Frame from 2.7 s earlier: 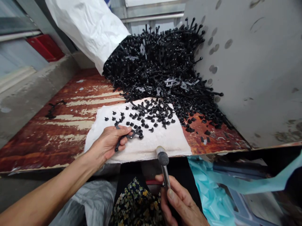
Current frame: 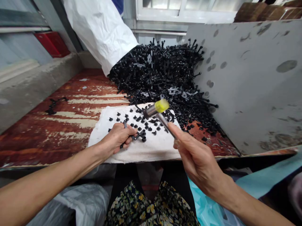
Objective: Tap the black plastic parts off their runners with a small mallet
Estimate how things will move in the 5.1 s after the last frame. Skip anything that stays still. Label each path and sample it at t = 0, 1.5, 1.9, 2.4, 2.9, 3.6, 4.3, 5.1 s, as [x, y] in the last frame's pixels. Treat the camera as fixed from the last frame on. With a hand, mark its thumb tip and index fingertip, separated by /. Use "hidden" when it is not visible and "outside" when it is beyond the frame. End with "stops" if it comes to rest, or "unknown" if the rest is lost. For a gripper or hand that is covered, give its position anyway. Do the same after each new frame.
small mallet with yellow tip: [169, 128] [165, 145] [166, 144] [165, 144] [154, 132] [150, 134] [162, 133] [168, 135]
black plastic lattice piece: [131, 135] [134, 145] [134, 145] [130, 146] [130, 144] [128, 145] [143, 143] [136, 137]
left hand: [139, 130]/[135, 134] [143, 137]/[131, 143] [143, 137]/[130, 142] [141, 137]/[128, 144] [138, 137]/[129, 143] [137, 138]/[127, 142] [136, 137]/[131, 148] [142, 132]/[137, 137]
right hand: [177, 145]/[167, 125] [173, 154]/[162, 140] [175, 153]/[163, 140] [174, 154]/[161, 139] [166, 145]/[151, 130] [167, 148]/[149, 132] [156, 139]/[158, 140] [166, 139]/[164, 143]

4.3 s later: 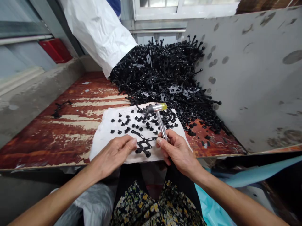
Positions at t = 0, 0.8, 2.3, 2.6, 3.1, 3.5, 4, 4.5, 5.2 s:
small mallet with yellow tip: [163, 132] [169, 134] [160, 123] [164, 121] [160, 130] [174, 133] [173, 132] [181, 124] [143, 140]
black plastic lattice piece: [144, 143] [134, 139] [134, 139] [133, 138] [133, 138] [56, 105] stops
black plastic lattice piece: hidden hidden hidden hidden hidden hidden [147, 106] [146, 115] [131, 151]
left hand: [137, 137]/[132, 148] [144, 132]/[138, 137] [141, 134]/[134, 139] [142, 134]/[134, 139] [143, 134]/[134, 139] [68, 100]/[60, 104] [139, 110]/[145, 112] [151, 116]/[147, 120] [122, 151]/[123, 146]
right hand: [157, 138]/[159, 139] [168, 138]/[166, 142] [171, 138]/[156, 121] [173, 136]/[159, 118] [170, 140]/[157, 126] [169, 137]/[170, 134] [169, 134]/[170, 132] [169, 127]/[171, 128] [139, 150]/[139, 151]

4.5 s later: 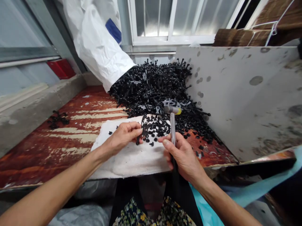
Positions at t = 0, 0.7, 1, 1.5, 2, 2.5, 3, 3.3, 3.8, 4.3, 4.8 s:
small mallet with yellow tip: [173, 137] [139, 153] [126, 157] [128, 147] [129, 147] [129, 146] [129, 147] [129, 147] [129, 146] [129, 147] [126, 145]
black plastic lattice piece: [142, 129] [127, 164] [117, 170] [99, 154] [100, 151] [101, 150] [100, 151] [98, 151] [98, 152] [100, 152] [100, 152]
left hand: [146, 130]/[142, 133] [118, 164]/[120, 159] [112, 169]/[115, 173] [101, 151]/[99, 154] [102, 147]/[99, 151] [103, 147]/[100, 151] [103, 147]/[100, 151] [103, 146]/[100, 150] [103, 146]/[101, 150] [103, 147]/[101, 151] [100, 147]/[98, 153]
right hand: [162, 139]/[164, 140] [135, 163]/[136, 163] [122, 166]/[124, 167] [123, 153]/[126, 152] [124, 153]/[126, 152] [124, 153]/[126, 153] [124, 153]/[126, 153] [124, 153]/[126, 153] [124, 154]/[126, 154] [125, 154]/[126, 155] [132, 151]/[121, 139]

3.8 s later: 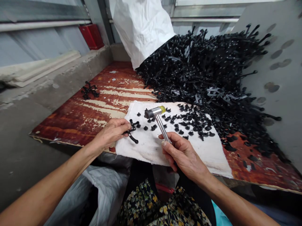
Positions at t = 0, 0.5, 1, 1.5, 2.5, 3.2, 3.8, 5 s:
small mallet with yellow tip: [165, 134] [164, 134] [162, 131] [154, 126] [158, 130] [169, 131] [169, 130] [164, 130]
black plastic lattice piece: [130, 131] [131, 131] [130, 131] [130, 131] [144, 145] [136, 128] stops
left hand: [136, 126]/[132, 129] [135, 128]/[131, 130] [131, 126]/[128, 131] [130, 126]/[128, 131] [141, 139]/[137, 131] [139, 126]/[136, 128] [139, 126]/[136, 128] [141, 126]/[138, 124]
right hand: [161, 141]/[159, 141] [161, 142]/[158, 141] [168, 140]/[156, 124] [169, 138]/[152, 125] [152, 135]/[155, 137] [166, 136]/[168, 141] [167, 135]/[168, 140] [178, 143]/[164, 126]

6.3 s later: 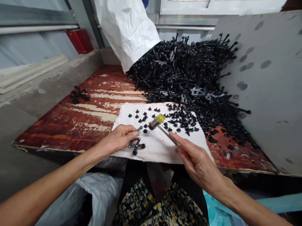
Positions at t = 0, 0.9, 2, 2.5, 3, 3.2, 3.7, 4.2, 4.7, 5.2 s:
small mallet with yellow tip: [170, 136] [173, 137] [161, 131] [171, 124] [163, 131] [172, 127] [162, 128] [171, 129] stops
black plastic lattice piece: [135, 142] [138, 142] [138, 140] [137, 141] [148, 153] [151, 141] [145, 137] [138, 133] stops
left hand: [141, 134]/[136, 140] [147, 134]/[141, 139] [141, 133]/[136, 139] [142, 134]/[137, 140] [156, 146]/[148, 154] [141, 126]/[138, 130] [152, 132]/[144, 142] [148, 128]/[139, 135] stops
right hand: [180, 148]/[168, 134] [181, 147]/[170, 132] [179, 144]/[162, 129] [182, 141]/[168, 121] [160, 141]/[162, 142] [163, 135]/[166, 139] [157, 135]/[158, 140] [168, 134]/[168, 139] [169, 133]/[169, 140] [169, 134]/[171, 141]

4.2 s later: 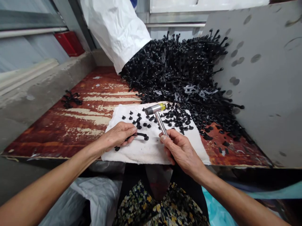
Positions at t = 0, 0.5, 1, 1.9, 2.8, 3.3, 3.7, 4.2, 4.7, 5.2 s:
small mallet with yellow tip: [163, 130] [164, 130] [163, 129] [160, 121] [174, 134] [171, 134] [184, 125] [164, 129] [154, 129] [154, 128]
black plastic lattice piece: [132, 135] [132, 136] [132, 136] [133, 136] [77, 85] [78, 90] stops
black plastic lattice piece: hidden hidden hidden hidden hidden [142, 92] [147, 75] [149, 132] [114, 125] [114, 122]
left hand: [141, 130]/[132, 138] [142, 131]/[132, 139] [142, 130]/[131, 140] [137, 130]/[132, 139] [89, 86]/[82, 87] [139, 93]/[141, 93] [145, 73]/[148, 76] [145, 134]/[144, 133] [120, 122]/[115, 126] [118, 118]/[114, 121]
right hand: [161, 135]/[161, 140] [161, 135]/[162, 141] [161, 135]/[164, 142] [170, 135]/[155, 120] [174, 137]/[167, 132] [172, 137]/[165, 135] [183, 127]/[177, 132] [153, 138]/[159, 139] [146, 135]/[148, 141] [145, 133]/[150, 138]

